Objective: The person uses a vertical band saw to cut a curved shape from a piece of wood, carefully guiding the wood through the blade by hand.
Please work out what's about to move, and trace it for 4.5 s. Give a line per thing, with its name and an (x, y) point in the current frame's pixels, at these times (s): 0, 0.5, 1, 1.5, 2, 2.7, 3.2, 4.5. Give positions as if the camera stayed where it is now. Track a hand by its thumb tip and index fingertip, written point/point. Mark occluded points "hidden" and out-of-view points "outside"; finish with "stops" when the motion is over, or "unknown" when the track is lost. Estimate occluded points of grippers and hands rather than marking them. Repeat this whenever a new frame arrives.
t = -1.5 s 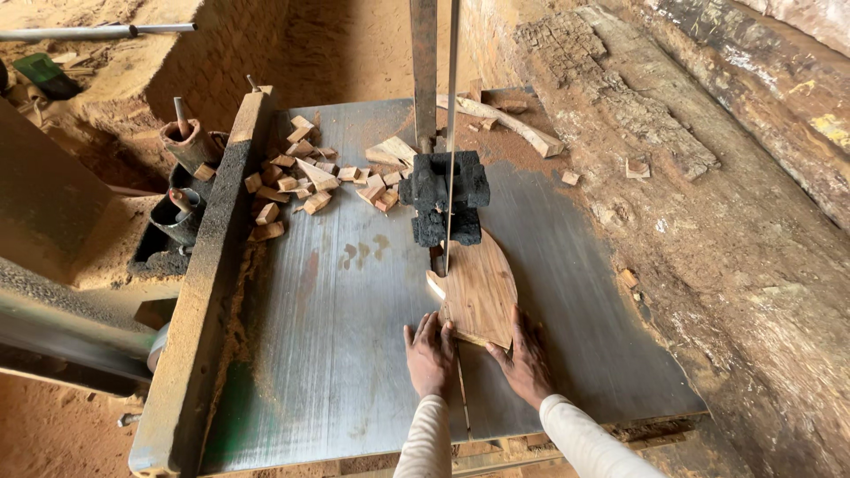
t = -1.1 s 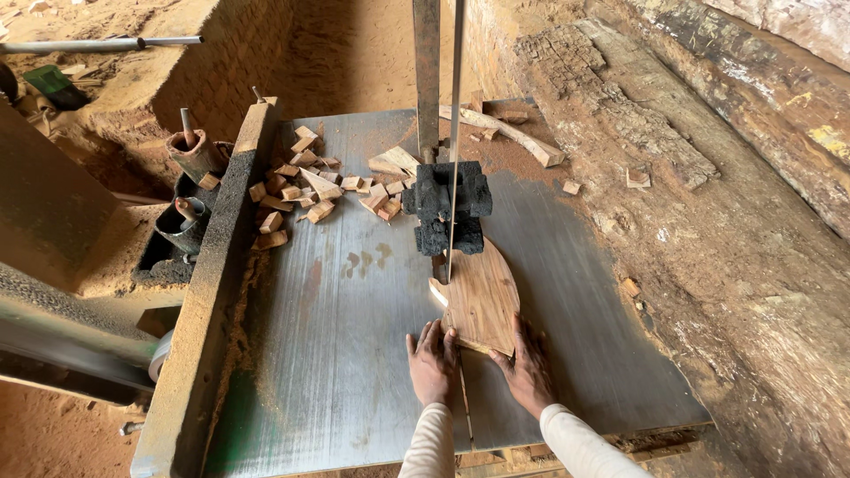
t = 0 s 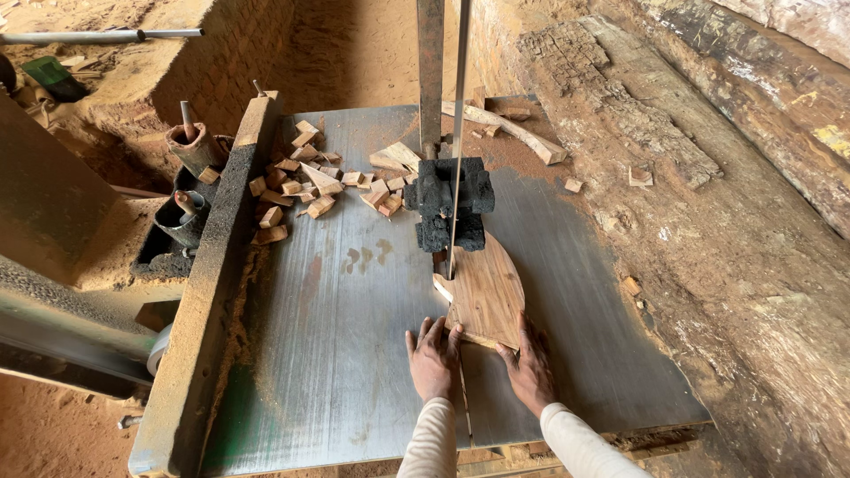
right hand: (499, 345)/(524, 309) (501, 342)/(527, 310) (501, 343)/(527, 310) (500, 346)/(522, 313) (497, 348)/(518, 315) (493, 356)/(513, 322) (478, 376)/(510, 315) (486, 360)/(501, 317)

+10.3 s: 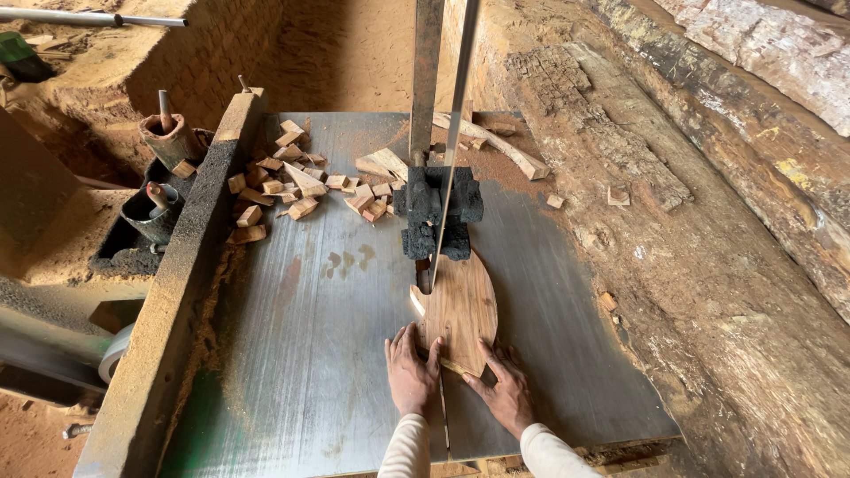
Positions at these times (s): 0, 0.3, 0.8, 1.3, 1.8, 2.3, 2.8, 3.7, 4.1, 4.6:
right hand: (465, 375)/(480, 335) (465, 374)/(481, 335) (467, 371)/(482, 333) (468, 369)/(483, 332) (468, 368)/(485, 332) (466, 373)/(482, 336) (464, 377)/(481, 340) (467, 323)/(485, 295) (466, 326)/(484, 299) (465, 330)/(484, 303)

